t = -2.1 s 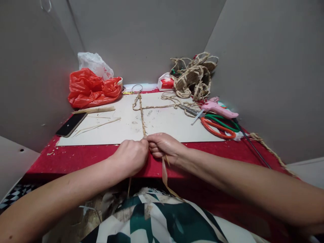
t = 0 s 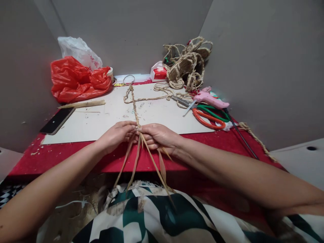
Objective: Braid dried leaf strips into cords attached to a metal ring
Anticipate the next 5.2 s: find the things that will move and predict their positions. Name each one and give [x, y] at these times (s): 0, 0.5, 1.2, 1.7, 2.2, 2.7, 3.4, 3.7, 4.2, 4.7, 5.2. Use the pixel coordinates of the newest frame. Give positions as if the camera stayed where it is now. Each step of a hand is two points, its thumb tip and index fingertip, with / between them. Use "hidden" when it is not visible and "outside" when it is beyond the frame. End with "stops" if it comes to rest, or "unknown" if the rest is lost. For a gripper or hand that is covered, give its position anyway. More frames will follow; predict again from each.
left hand: [137, 128]/[139, 128] [141, 128]/[133, 134] [141, 127]/[136, 133] [141, 129]/[137, 137] [143, 132]/[138, 137] [140, 134]/[136, 139] [135, 154]/[136, 152] [133, 133]/[133, 135] [143, 134]/[140, 142] [144, 132]/[139, 141] [141, 134]/[139, 140]
right hand: [135, 131]/[140, 135] [138, 129]/[145, 134] [141, 130]/[141, 136] [145, 137]/[147, 147] [142, 157]/[151, 167] [134, 132]/[142, 140] [135, 136]/[139, 141] [136, 136]/[137, 139] [142, 138]/[143, 145] [145, 142]/[147, 153] [141, 158]/[149, 168]

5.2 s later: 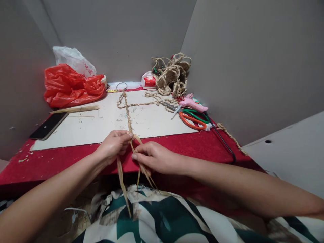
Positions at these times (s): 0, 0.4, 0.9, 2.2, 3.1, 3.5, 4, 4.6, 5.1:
thin dried leaf strip: hidden hidden hidden hidden [123, 165] [123, 166] [122, 162] [123, 161] [113, 163]
left hand: [135, 135]/[133, 141] [134, 134]/[128, 140] [130, 140]/[130, 147] [134, 138]/[128, 144] [133, 134]/[130, 140] [136, 146]/[138, 147] [135, 143]/[137, 146] [133, 138]/[134, 141] [134, 136]/[132, 137]
right hand: [135, 158]/[142, 166] [130, 132]/[132, 139] [128, 137]/[133, 146] [134, 141]/[138, 145] [134, 140]/[137, 145] [132, 135]/[140, 144] [132, 138]/[136, 144] [134, 137]/[139, 141] [132, 135]/[140, 138]

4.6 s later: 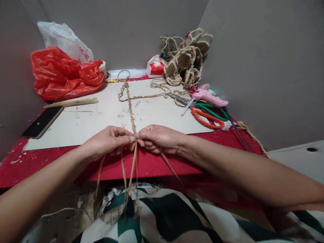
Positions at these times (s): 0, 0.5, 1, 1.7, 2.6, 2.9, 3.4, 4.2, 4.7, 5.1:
thin dried leaf strip: [124, 169] [112, 173] [113, 171] [64, 103] hidden hidden hidden hidden hidden hidden
left hand: [136, 142]/[136, 143] [138, 139]/[134, 139] [121, 131]/[114, 135] [78, 95]/[76, 91] [136, 143]/[136, 147] [134, 143]/[134, 145] [135, 138]/[137, 135] [135, 144]/[141, 144] [133, 149]/[138, 146] [131, 138]/[124, 124]
right hand: [137, 138]/[143, 144] [135, 136]/[145, 141] [136, 140]/[143, 144] [134, 139]/[143, 145] [131, 140]/[138, 149] [129, 143]/[137, 150] [131, 138]/[138, 147] [131, 141]/[136, 153] [128, 144]/[135, 152] [129, 141]/[140, 146]

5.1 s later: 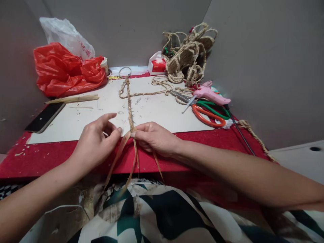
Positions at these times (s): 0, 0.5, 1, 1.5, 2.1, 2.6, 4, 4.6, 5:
left hand: [129, 134]/[123, 120] [132, 138]/[133, 140] [134, 135]/[132, 143] [139, 135]/[136, 144] [144, 138]/[140, 145] [136, 139]/[131, 142] [124, 133]/[125, 137] [137, 138]/[131, 146] [140, 137]/[133, 148]
right hand: [128, 136]/[138, 142] [126, 139]/[136, 147] [135, 141]/[138, 150] [140, 140]/[143, 145] [136, 166]/[142, 173] [124, 133]/[133, 141] [125, 142]/[125, 145] [138, 142]/[140, 148] [138, 149]/[139, 157]

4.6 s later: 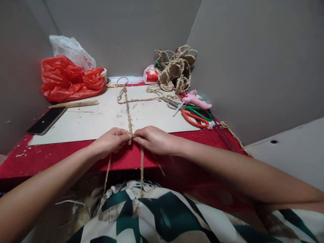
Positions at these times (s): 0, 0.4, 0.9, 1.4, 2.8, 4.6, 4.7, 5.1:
braided dried leaf cord: [130, 122] [132, 122] [129, 118] [128, 120] [123, 117] [135, 105] [135, 104] [119, 71]
left hand: [136, 136]/[130, 143] [138, 135]/[132, 144] [135, 135]/[128, 141] [127, 141]/[124, 149] [128, 133]/[131, 143] [122, 111]/[119, 119] [122, 110]/[120, 118] [111, 96]/[112, 103]
right hand: [136, 140]/[138, 146] [136, 145]/[137, 153] [132, 131]/[137, 140] [126, 136]/[131, 145] [124, 138]/[127, 143] [121, 89]/[122, 89] [121, 83]/[122, 84] [131, 42]/[133, 43]

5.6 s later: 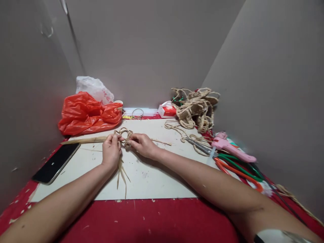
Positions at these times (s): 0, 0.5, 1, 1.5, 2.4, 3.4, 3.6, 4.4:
braided dried leaf cord: [126, 137] [125, 136] [128, 133] [127, 140] [148, 126] [148, 114] [146, 129] [136, 131]
left hand: [118, 134]/[119, 138] [120, 133]/[122, 136] [122, 134]/[123, 138] [121, 135]/[123, 140] [123, 136]/[125, 142] [117, 133]/[120, 138] [118, 133]/[121, 139] [137, 141]/[138, 146]
right hand: [129, 141]/[131, 146] [125, 143]/[127, 149] [126, 147]/[125, 145] [132, 141]/[129, 140] [203, 94]/[199, 87] [198, 83]/[206, 84] [170, 113]/[171, 108] [135, 125]/[137, 126]

